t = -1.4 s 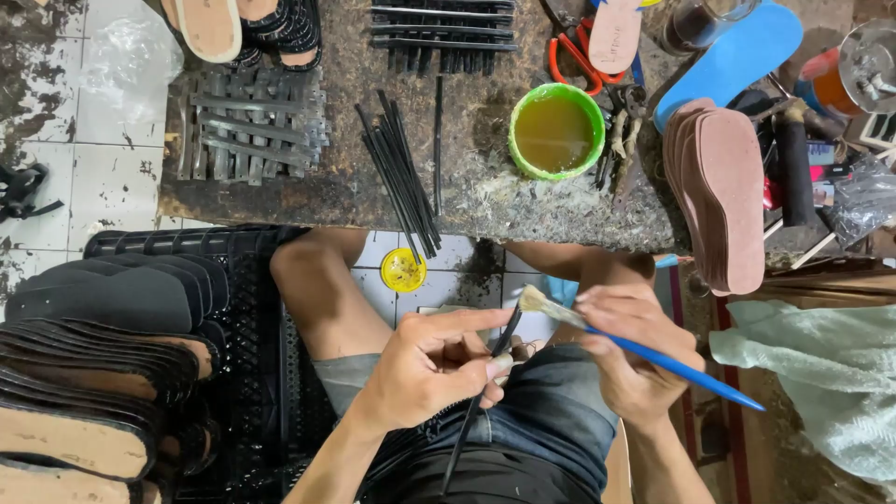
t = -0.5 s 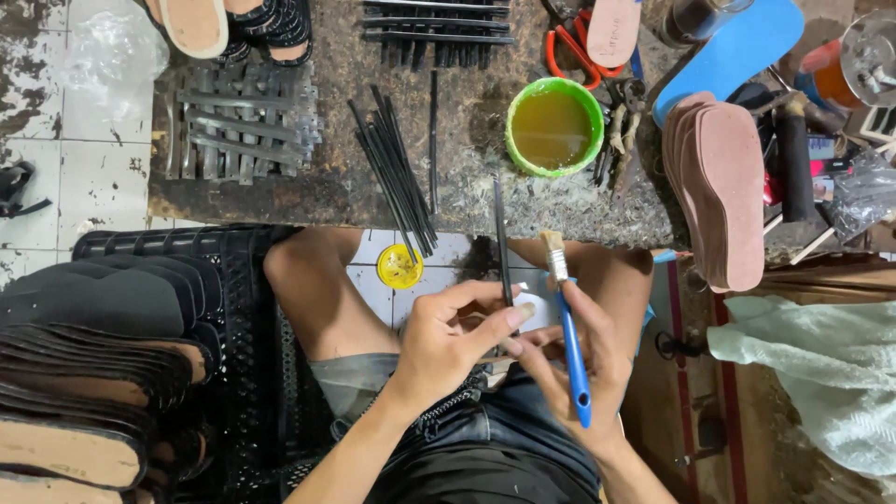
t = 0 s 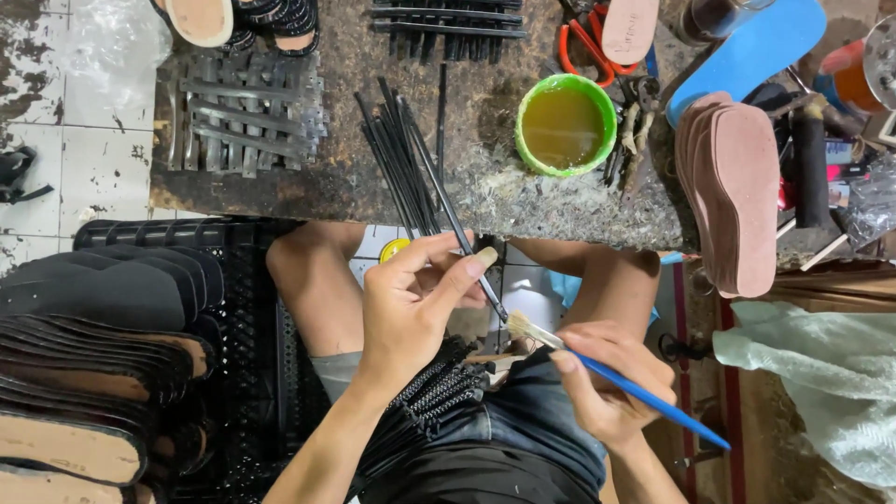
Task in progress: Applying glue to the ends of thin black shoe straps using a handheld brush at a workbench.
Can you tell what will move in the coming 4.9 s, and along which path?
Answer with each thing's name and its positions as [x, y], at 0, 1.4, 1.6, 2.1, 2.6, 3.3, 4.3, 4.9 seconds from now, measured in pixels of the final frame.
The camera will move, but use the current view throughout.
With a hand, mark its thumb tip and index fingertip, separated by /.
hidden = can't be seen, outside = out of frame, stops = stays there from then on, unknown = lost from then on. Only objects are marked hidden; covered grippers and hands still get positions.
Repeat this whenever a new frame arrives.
blue-handled glue brush: [616, 379] [580, 235] [580, 238] [592, 270] [594, 317] [572, 353] [674, 372] [641, 361]
thin black shoe strap: [452, 213] outside outside stops
thin black shoe strap: [441, 133] [441, 133] [441, 133] [441, 133] [444, 134] [479, 292] [497, 394] [479, 404]
left hand: [482, 262]/[475, 244] outside/[488, 21] [514, 2]/[489, 25] [447, 148]/[415, 166] [457, 142]/[432, 128] [483, 299]/[480, 277] [520, 377]/[518, 326] [512, 377]/[516, 320]
right hand: [557, 351]/[566, 340] [537, 227]/[545, 217] [538, 231]/[545, 219] [548, 258]/[554, 247] [546, 302]/[553, 290] [525, 380]/[565, 309] [616, 362]/[619, 332] [576, 343]/[585, 321]

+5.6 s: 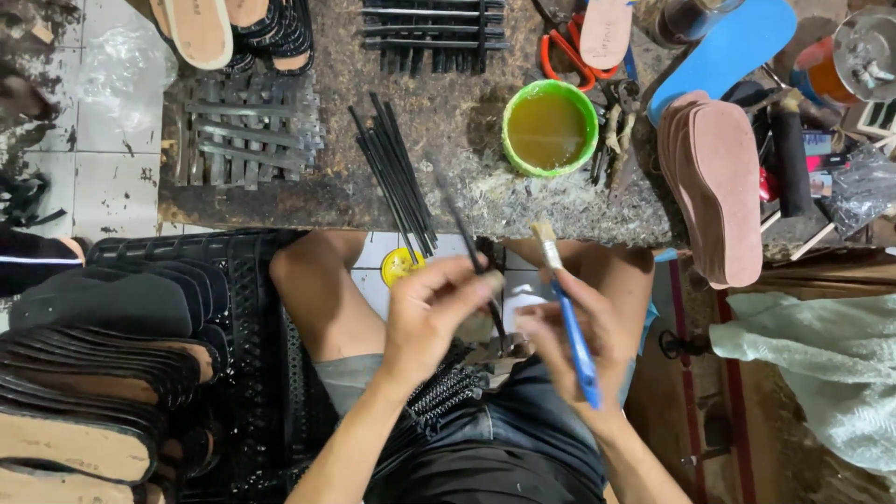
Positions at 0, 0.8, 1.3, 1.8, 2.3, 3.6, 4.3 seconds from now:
blue-handled glue brush: [568, 318] [584, 344] [573, 275] [561, 246] [566, 255] [556, 323] [609, 360]
thin black shoe strap: [473, 256] [432, 184] [437, 75] [470, 10] [470, 20] stops
thin black shoe strap: hidden hidden hidden hidden hidden [413, 206] [482, 340]
left hand: [496, 282]/[496, 269] [463, 224]/[451, 209] [455, 113]/[457, 120] [479, 9]/[467, 20] [468, 5]/[457, 32] [428, 190]/[450, 207] [494, 315]/[494, 296]
right hand: [522, 327]/[558, 274] [537, 316]/[545, 307] [530, 259]/[535, 252] [521, 237]/[526, 231] [526, 245]/[531, 235] [527, 329]/[546, 281] [570, 345]/[585, 323]

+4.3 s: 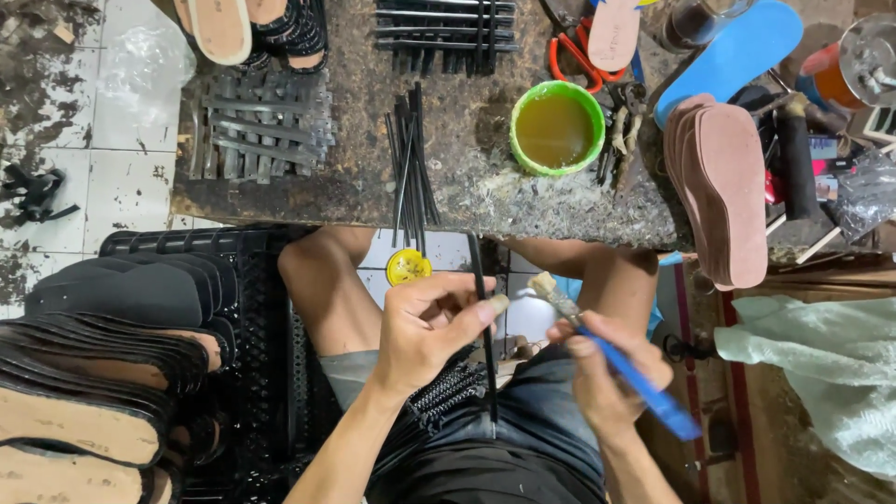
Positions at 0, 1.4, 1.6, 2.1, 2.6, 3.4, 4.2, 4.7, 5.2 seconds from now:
blue-handled glue brush: [613, 356] [625, 327] [634, 321] [615, 354] [587, 366] [583, 290] [559, 268] [577, 291] [557, 318]
thin black shoe strap: [487, 333] [469, 371] [478, 305] [449, 217] [450, 202] [459, 57] [470, 16] [467, 27] [467, 27]
left hand: [499, 309]/[500, 291] [495, 346]/[512, 309] [497, 285]/[494, 266] [491, 264]/[491, 262] [492, 259]/[486, 254] [473, 94]/[463, 91] [474, 21]/[463, 34] [425, 164]/[395, 161] [486, 244]/[487, 241]
right hand: [574, 341]/[589, 319] [574, 305]/[582, 292] [612, 315]/[624, 278] [572, 327]/[584, 313] [537, 348]/[547, 329] [542, 274]/[545, 265] [521, 259]/[523, 252] [534, 280]/[539, 269] [518, 339]/[549, 277]

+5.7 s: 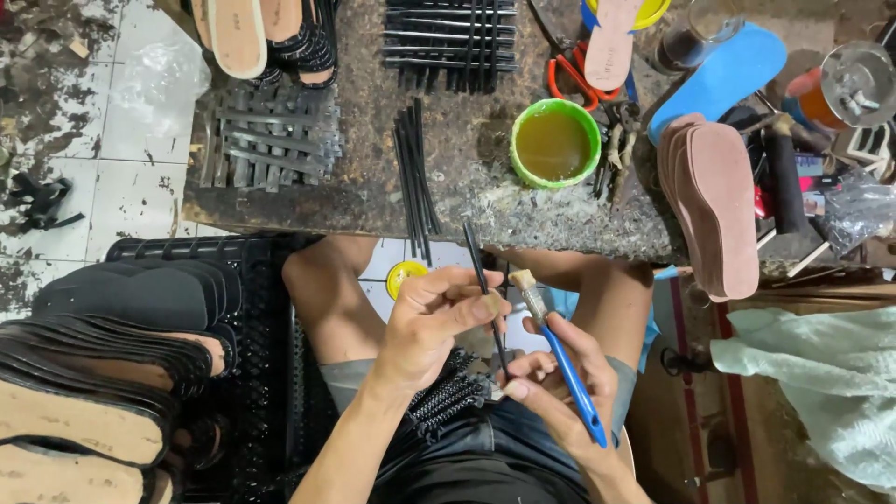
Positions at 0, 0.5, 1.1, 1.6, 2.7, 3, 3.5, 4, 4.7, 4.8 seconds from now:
blue-handled glue brush: [560, 357] [646, 354] [634, 342] [632, 328] [590, 361] [577, 333] [574, 275] [569, 265] [547, 290] [541, 301]
thin black shoe strap: [489, 301] [489, 393] [479, 388] [480, 320] [455, 197] [454, 179] [453, 53] [461, 37] stops
left hand: [493, 307]/[502, 281] [520, 362]/[524, 313] [508, 358]/[516, 316] [495, 297]/[492, 275] [493, 248]/[487, 240] [490, 225]/[485, 220] [461, 68]/[453, 78] [467, 42]/[457, 50] [505, 315]/[496, 324] [500, 325]/[487, 338]
right hand: [512, 389]/[552, 317] [591, 342]/[602, 318] [580, 323]/[589, 307] [613, 326]/[624, 292] [539, 335]/[546, 325] [533, 309]/[538, 304] [532, 262]/[537, 256] [530, 255]/[533, 247] [519, 292]/[537, 257] [512, 305]/[528, 267]

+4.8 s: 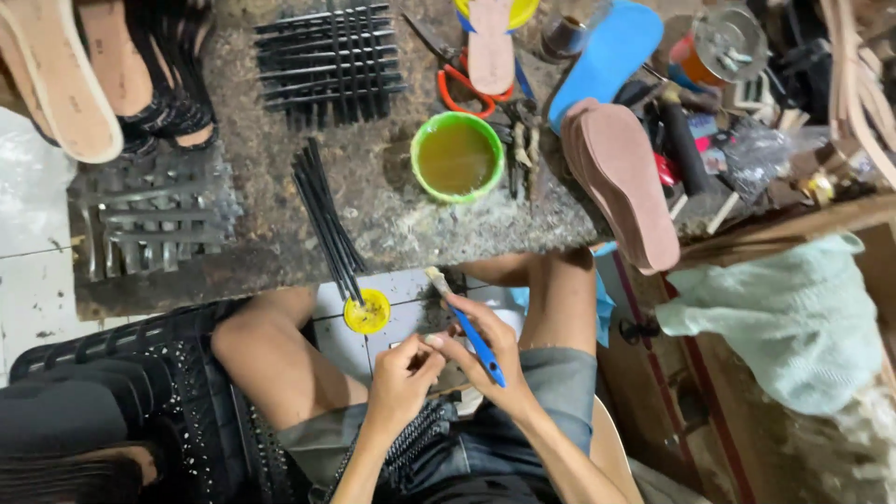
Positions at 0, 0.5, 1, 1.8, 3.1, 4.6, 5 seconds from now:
blue-handled glue brush: [466, 326] [464, 363] [482, 340] [495, 296] [518, 199] [539, 362] [541, 367]
thin black shoe strap: hidden hidden hidden hidden [309, 224] [402, 462] [391, 458]
left hand: [439, 354]/[428, 371] [441, 360]/[436, 339] [446, 396]/[468, 347] [477, 382]/[478, 332] [337, 211]/[324, 209] [435, 416]/[430, 367] [429, 409]/[426, 363]
right hand: [438, 338]/[446, 295] [452, 361]/[455, 326] [474, 343]/[462, 303] [478, 295]/[483, 253] [485, 194]/[486, 185] [488, 362]/[494, 340] [493, 368]/[495, 347]

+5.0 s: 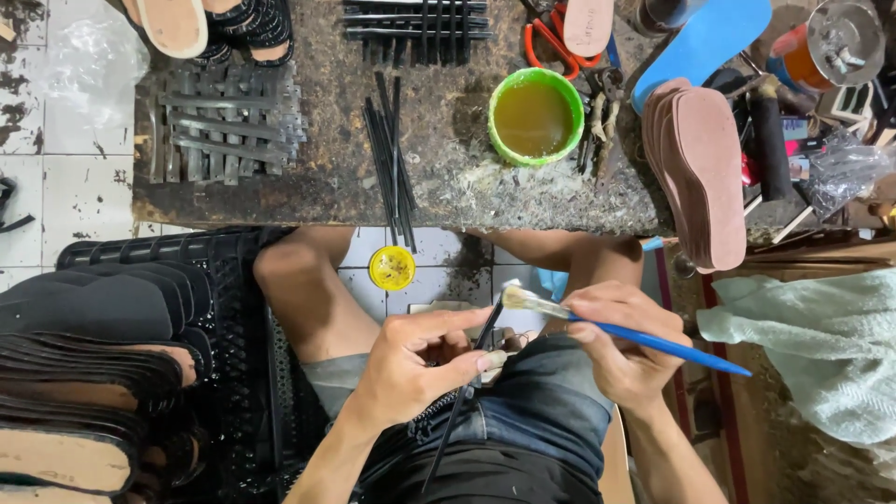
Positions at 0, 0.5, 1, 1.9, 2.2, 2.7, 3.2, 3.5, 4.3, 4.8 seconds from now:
blue-handled glue brush: [624, 333] [536, 326] [595, 359] [573, 301] [559, 278] [554, 263] [565, 271] [571, 303] [553, 346] [645, 366]
thin black shoe strap: [461, 395] [451, 267] [410, 211] [399, 124] [396, 22] [415, 0] stops
thin black shoe strap: hidden hidden hidden hidden hidden hidden hidden [382, 175] [465, 298] [484, 374]
left hand: [492, 358]/[493, 313] [450, 245]/[440, 224] [446, 252]/[444, 241] [427, 170]/[426, 164] [409, 41]/[399, 47] [423, 0]/[411, 9] [422, 129]/[386, 143] [406, 158]/[381, 157] [467, 292]/[471, 282] [508, 352]/[503, 325]
right hand: [571, 327]/[575, 308] [484, 368]/[529, 287] [541, 348]/[550, 328] [524, 287]/[530, 278] [514, 270]/[520, 258] [514, 257]/[519, 247] [524, 265]/[529, 251] [530, 293]/[534, 279] [507, 388]/[548, 309] [603, 361]/[608, 333]

